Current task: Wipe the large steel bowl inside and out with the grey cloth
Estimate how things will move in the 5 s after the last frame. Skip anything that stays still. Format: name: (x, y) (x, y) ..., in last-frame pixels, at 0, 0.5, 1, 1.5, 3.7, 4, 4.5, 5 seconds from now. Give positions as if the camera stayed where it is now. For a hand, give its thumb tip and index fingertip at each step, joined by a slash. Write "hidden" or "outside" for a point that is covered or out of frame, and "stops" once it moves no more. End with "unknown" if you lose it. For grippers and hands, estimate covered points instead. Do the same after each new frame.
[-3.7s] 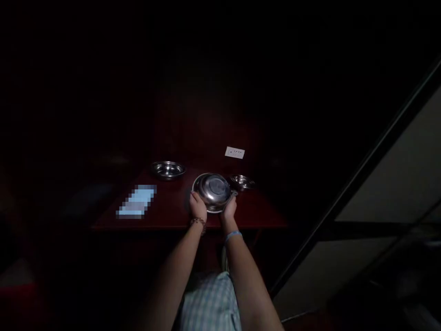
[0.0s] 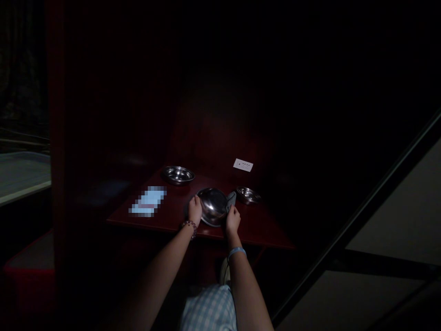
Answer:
grey cloth: (232, 200) (232, 199) (230, 199) (231, 199) (214, 198) (219, 196) (219, 197) (218, 199)
right hand: (231, 204)/(227, 206) (231, 204)/(226, 204) (231, 204)/(225, 204) (231, 203)/(226, 204) (208, 201)/(207, 191) (213, 200)/(211, 191) stops

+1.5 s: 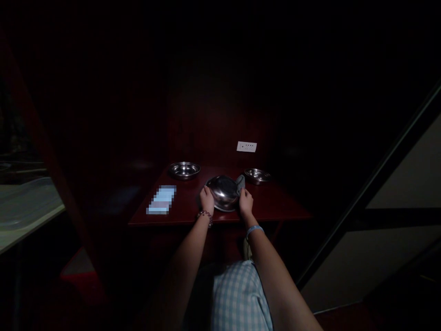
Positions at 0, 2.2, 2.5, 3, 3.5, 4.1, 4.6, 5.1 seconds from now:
grey cloth: (240, 183) (223, 185) (228, 182) (229, 183) (228, 186) (237, 188) stops
right hand: (241, 186)/(237, 188) (218, 190)/(216, 179) (223, 187)/(220, 179) (224, 188)/(220, 178) (224, 189)/(221, 180) (238, 189)/(234, 182) stops

